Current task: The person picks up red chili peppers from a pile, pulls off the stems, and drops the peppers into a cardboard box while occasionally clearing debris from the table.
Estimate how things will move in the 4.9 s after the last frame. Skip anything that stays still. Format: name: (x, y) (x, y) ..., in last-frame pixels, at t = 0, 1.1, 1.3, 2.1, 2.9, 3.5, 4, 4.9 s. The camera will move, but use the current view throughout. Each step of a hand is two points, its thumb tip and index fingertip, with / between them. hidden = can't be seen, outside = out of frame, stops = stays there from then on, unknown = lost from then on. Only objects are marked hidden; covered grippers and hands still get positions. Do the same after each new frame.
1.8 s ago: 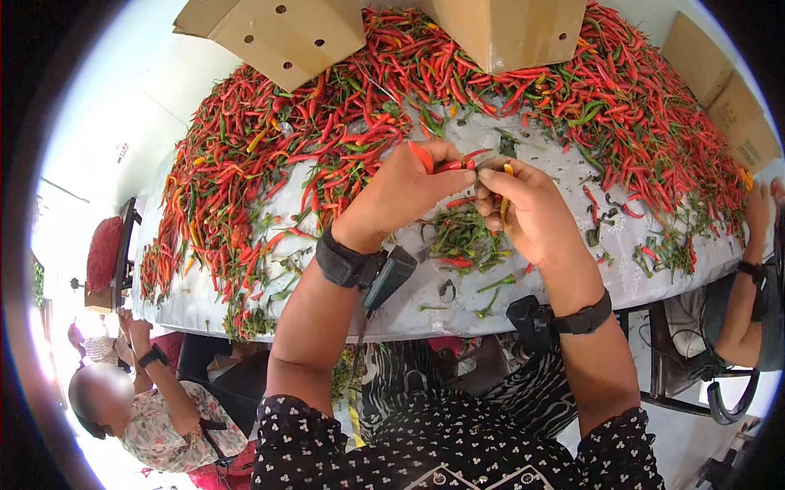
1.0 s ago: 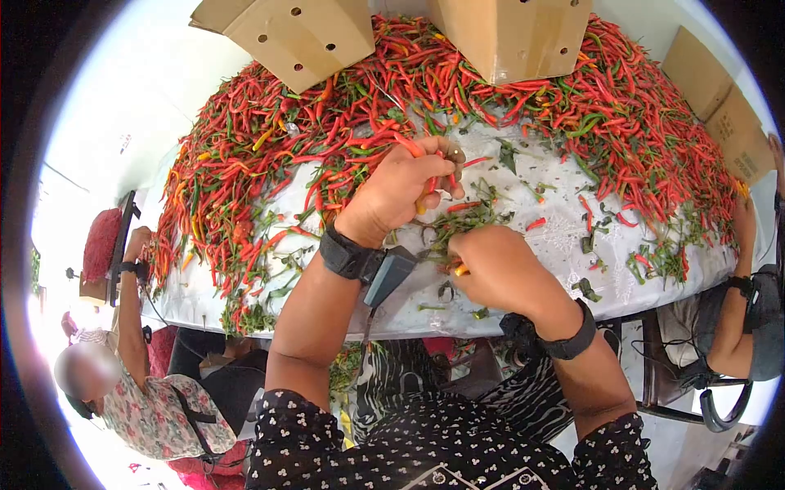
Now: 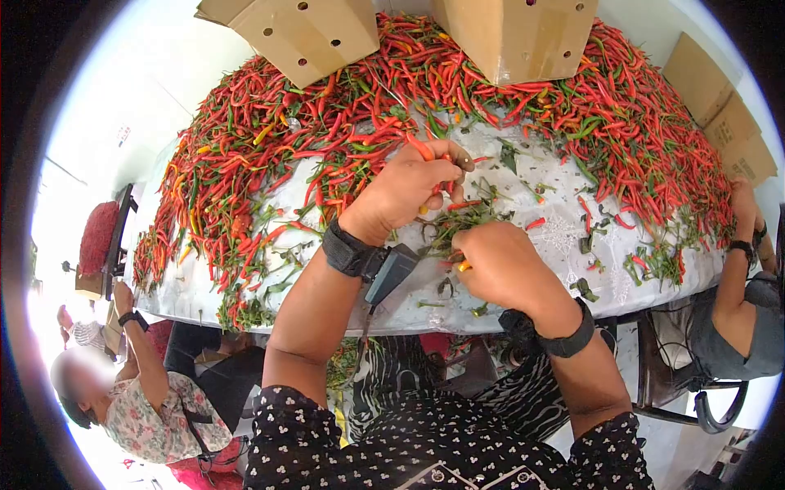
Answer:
bunch of red chilies: (423, 152) (439, 164) (437, 160) (425, 154) (378, 105) hidden hidden hidden
yellow-orange chili: (464, 266) (537, 180) (537, 174) (516, 182) (404, 84) hidden hidden hidden
small red chili: (449, 263) (495, 172) (495, 168) (503, 165) hidden hidden hidden hidden
left hand: (455, 174)/(469, 166) (482, 191)/(480, 194) (482, 186)/(480, 187) (471, 160)/(467, 156) (422, 96)/(425, 103) outside (429, 242)/(433, 216) (538, 212)/(527, 188)
right hand: (466, 264)/(471, 254) (499, 169)/(492, 172) (507, 158)/(502, 166) (534, 140)/(499, 145) (493, 167)/(480, 159) (508, 151)/(494, 144) (516, 194)/(504, 186) (567, 158)/(556, 163)

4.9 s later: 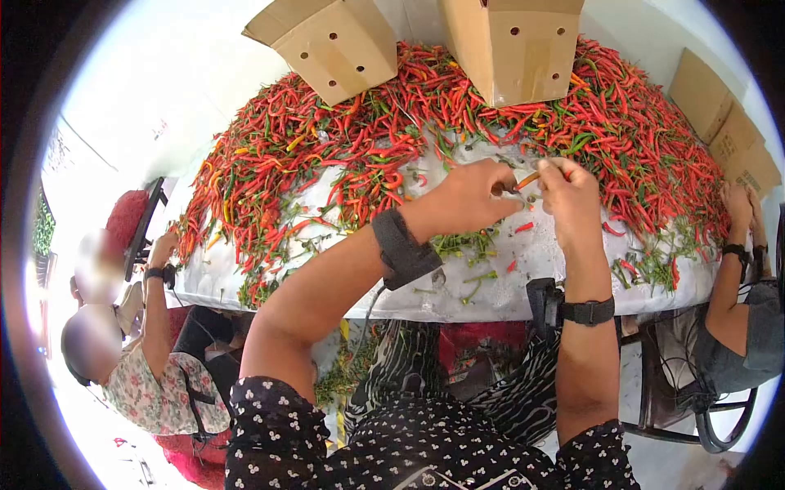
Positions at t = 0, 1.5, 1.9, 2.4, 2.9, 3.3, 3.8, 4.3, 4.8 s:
slim orange-red chili: (527, 180) (514, 177) (519, 177) (517, 196) (523, 201) (509, 222) (532, 214) (492, 207) (482, 189)
loose cluster of stemmed chilies: (370, 192) (465, 200) (460, 204) (460, 204) (460, 204) (460, 204) (447, 171) (409, 156) (409, 156)
left hand: (517, 210)/(510, 191) (423, 177)/(431, 145) (413, 178)/(427, 154) (303, 324)/(302, 315) (314, 267)/(310, 250) (380, 275)/(386, 250) (434, 229)/(441, 221) (468, 202)/(472, 188) (469, 186)/(467, 181)
right hand: (542, 163)/(535, 169) (527, 161)/(521, 166) (533, 159)/(528, 164) (530, 179)/(524, 183) (535, 184)/(528, 187) (515, 201)/(517, 206) (537, 199)/(539, 197) (506, 223)/(511, 214) (483, 198)/(484, 196)

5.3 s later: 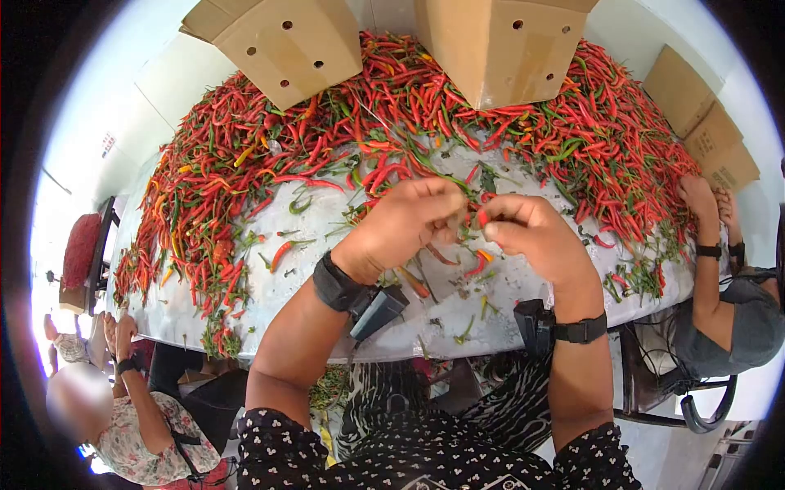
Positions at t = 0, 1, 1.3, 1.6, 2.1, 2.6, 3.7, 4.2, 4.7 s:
handful of destemmed red chilies: hidden hidden hidden (498, 225) (501, 223) (509, 220) (523, 222) (510, 237) (481, 225)
red chili: hidden hidden hidden hidden hidden hidden hidden (412, 241) (447, 226)
left hand: (461, 205)/(462, 212) (460, 208)/(469, 206) (461, 211)/(468, 206) (471, 228)/(472, 221) (468, 214)/(467, 217) (468, 216)/(465, 219) (387, 247)/(394, 228) (393, 251)/(394, 230) (432, 242)/(438, 221)
right hand: (488, 230)/(478, 225) (485, 263)/(483, 249) (483, 260)/(488, 249) (481, 232)/(484, 216) (481, 223)/(482, 208) (484, 221)/(480, 211) (506, 186)/(502, 194) (486, 203)/(480, 210) (449, 228)/(447, 224)

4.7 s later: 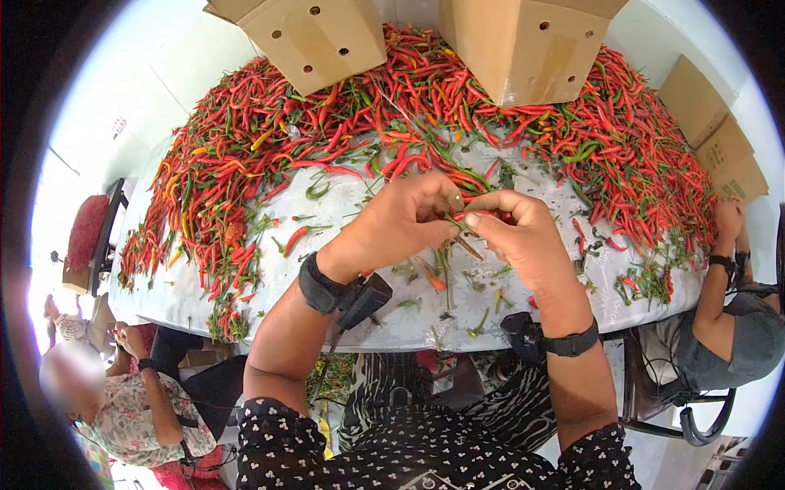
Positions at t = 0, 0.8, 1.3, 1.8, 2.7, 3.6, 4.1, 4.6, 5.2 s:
handful of destemmed red chilies: (503, 218) (521, 211) (523, 209) (540, 203) hidden (521, 203) (529, 190) (525, 197) (536, 194)
red chili: (469, 217) (472, 199) (475, 202) (524, 177) hidden hidden hidden hidden hidden
red chili: hidden hidden hidden hidden hidden (476, 181) (501, 170) (497, 191) (504, 180)
left hand: (453, 232)/(460, 211) (458, 210)/(450, 207) (457, 217)/(454, 210) (478, 241)/(475, 233) (476, 179)/(471, 178) (461, 186)/(461, 177) (488, 187)/(485, 186) (491, 181)/(487, 176) (480, 160)/(482, 173)
right hand: (471, 219)/(468, 215) (484, 201)/(483, 202) (491, 194)/(487, 195) (543, 169)/(548, 183) (525, 158)/(524, 169) (517, 164)/(509, 168) (501, 177)/(498, 178) (494, 196)/(498, 194) (506, 193)/(498, 188)

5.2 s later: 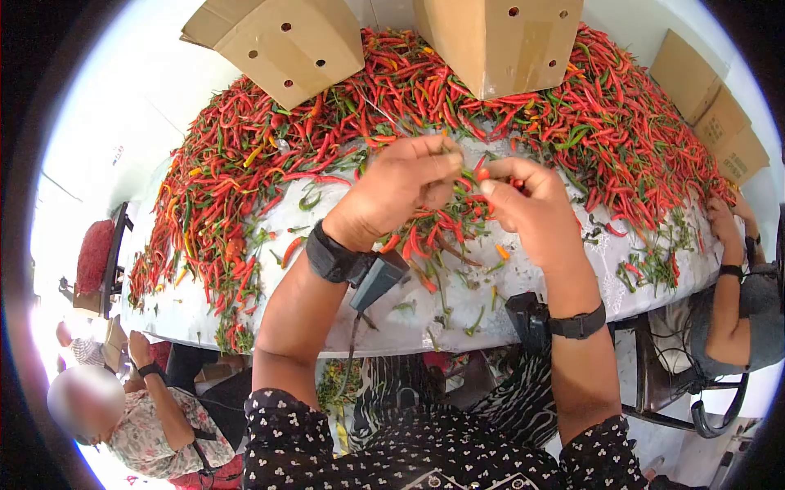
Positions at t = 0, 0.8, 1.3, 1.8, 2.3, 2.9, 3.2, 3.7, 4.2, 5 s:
handful of destemmed red chilies: (518, 186) (521, 212) (529, 180) (521, 186) (518, 186) (540, 194) (531, 199) (520, 186) (511, 192) (512, 192)
red chili: hidden (483, 198) (490, 175) (490, 175) (488, 176) (521, 167) hidden hidden hidden hidden
left hand: (456, 157)/(460, 170) (461, 209)/(459, 197) (470, 172)/(472, 158) (474, 179)/(469, 181) (472, 183)/(470, 181) (468, 214)/(470, 210) (451, 243)/(463, 237) (466, 181)/(464, 175) (467, 173)/(468, 172) (467, 160)/(473, 177)
right hand: (486, 188)/(478, 184) (508, 166)/(504, 182) (499, 172)/(497, 177) (498, 179)/(500, 166) (496, 181)/(495, 163) (536, 160)/(525, 157) (521, 160)/(513, 170) (495, 184)/(489, 181) (479, 196)/(483, 195) (483, 190)/(482, 181)

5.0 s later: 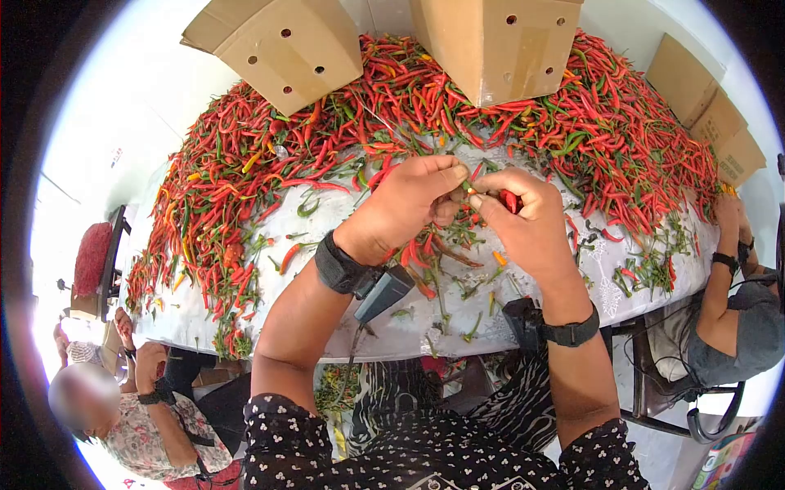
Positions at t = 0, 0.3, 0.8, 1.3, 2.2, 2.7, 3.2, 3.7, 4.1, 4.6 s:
handful of destemmed red chilies: (509, 200) (547, 196) (542, 202) (542, 183) (531, 186) (563, 195) (524, 185) (505, 201) (514, 183) (516, 185)
red chili: (477, 201) (543, 184) hidden hidden hidden hidden hidden hidden hidden hidden
long red chili: hidden hidden (486, 204) (502, 169) (498, 179) (559, 172) hidden hidden hidden hidden
curled red chili: (500, 200) (500, 200) (500, 200) (500, 200) (500, 200) (500, 200) (500, 200) (481, 208) (476, 182) (473, 183)
left hand: (465, 169)/(471, 185) (473, 203)/(468, 209) (454, 217)/(459, 210) (463, 187)/(473, 190) (476, 200)/(476, 199) (462, 218)/(463, 214) (452, 216)/(452, 205) (445, 207)/(444, 198) (465, 198)/(462, 197) (470, 195)/(471, 197)
right hand: (480, 198)/(480, 189) (549, 159)/(538, 170) (536, 158)/(533, 164) (516, 166)/(522, 161) (510, 168)/(512, 170) (572, 153)/(566, 165) (515, 194)/(527, 193) (500, 216)/(513, 209) (485, 190)/(497, 199) (488, 185)/(487, 184)

